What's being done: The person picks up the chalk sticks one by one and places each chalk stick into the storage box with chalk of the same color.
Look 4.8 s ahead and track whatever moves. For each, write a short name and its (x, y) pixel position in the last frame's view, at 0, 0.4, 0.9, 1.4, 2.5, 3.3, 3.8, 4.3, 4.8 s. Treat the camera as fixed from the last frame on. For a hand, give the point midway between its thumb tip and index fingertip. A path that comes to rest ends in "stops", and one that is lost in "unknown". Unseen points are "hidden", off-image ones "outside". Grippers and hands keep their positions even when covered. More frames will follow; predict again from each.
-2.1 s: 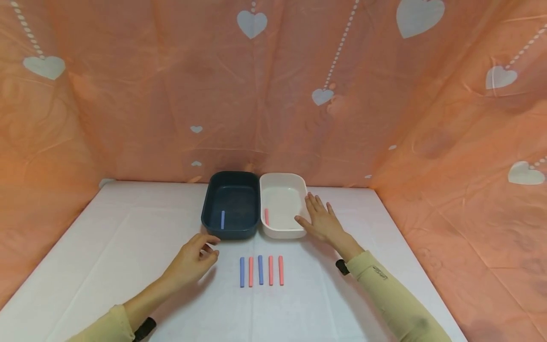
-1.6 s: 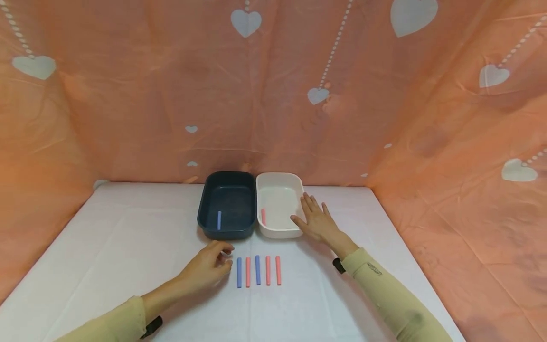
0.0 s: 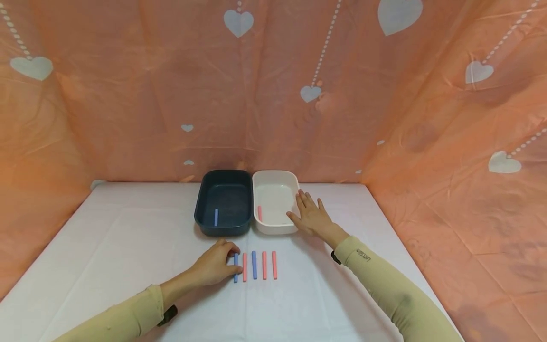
blue chalk stick: (236, 267) (237, 267) (237, 268) (238, 268) (234, 223) (237, 206) (240, 212) stops
left hand: (237, 263) (238, 263) (238, 263) (238, 261) (232, 214) (235, 199) (238, 204) stops

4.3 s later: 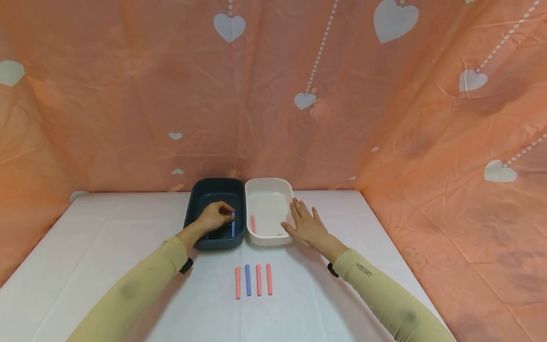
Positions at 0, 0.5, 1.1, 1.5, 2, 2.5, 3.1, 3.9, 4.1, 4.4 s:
left hand: (230, 215) (230, 217) (231, 220) (229, 220) (230, 215) (231, 215) (238, 234) (238, 269) (239, 274) (240, 278)

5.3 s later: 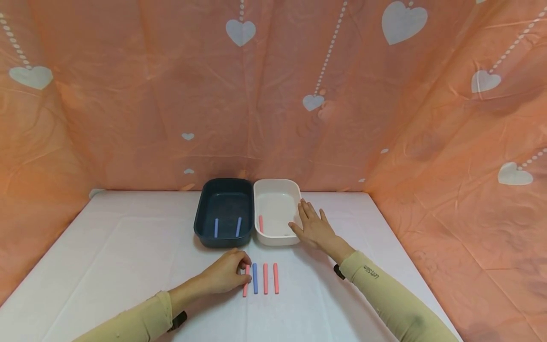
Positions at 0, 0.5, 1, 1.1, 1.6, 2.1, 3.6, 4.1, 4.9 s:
pink chalk stick: (246, 280) (246, 281) (247, 280) (247, 279) (253, 261) (265, 242) (281, 217) (284, 220) (287, 222)
left hand: (247, 274) (248, 273) (249, 270) (249, 269) (253, 251) (264, 231) (278, 207) (282, 208) (283, 213)

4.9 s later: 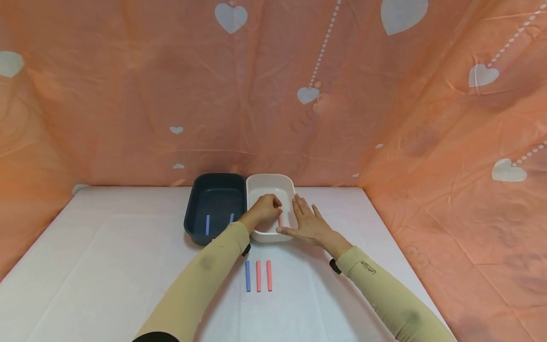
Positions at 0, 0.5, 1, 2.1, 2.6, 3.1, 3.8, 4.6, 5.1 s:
left hand: (277, 209) (276, 212) (277, 208) (277, 205) (260, 223) (249, 245) (245, 269) (247, 273) (248, 272)

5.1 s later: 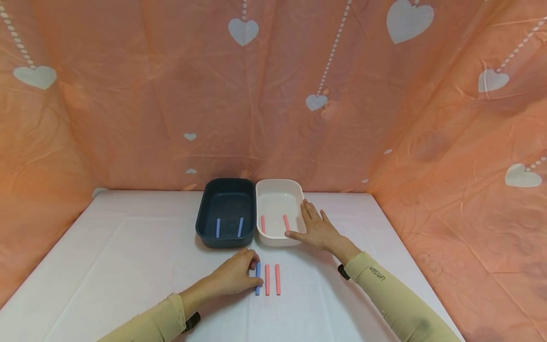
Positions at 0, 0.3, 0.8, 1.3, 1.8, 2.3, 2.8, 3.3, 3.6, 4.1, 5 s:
blue chalk stick: (258, 278) (259, 279) (260, 280) (259, 272) (254, 251) (244, 235) (234, 221) (231, 219) (233, 221) (234, 224) (234, 227)
left hand: (257, 275) (259, 274) (261, 273) (259, 263) (253, 242) (242, 225) (232, 212) (231, 210) (234, 213) (233, 217) (233, 221)

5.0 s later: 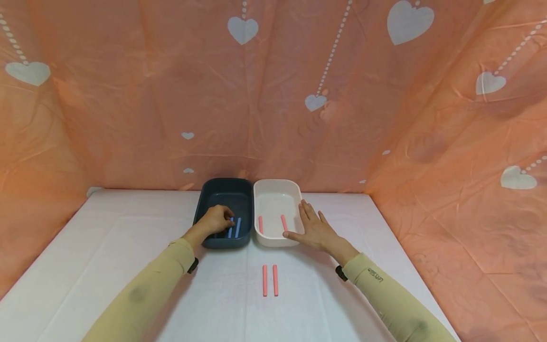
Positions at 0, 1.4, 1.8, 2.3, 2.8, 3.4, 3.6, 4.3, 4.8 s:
left hand: (230, 221) (234, 212) (241, 216) (255, 236) (261, 253) (265, 270) (266, 273) stops

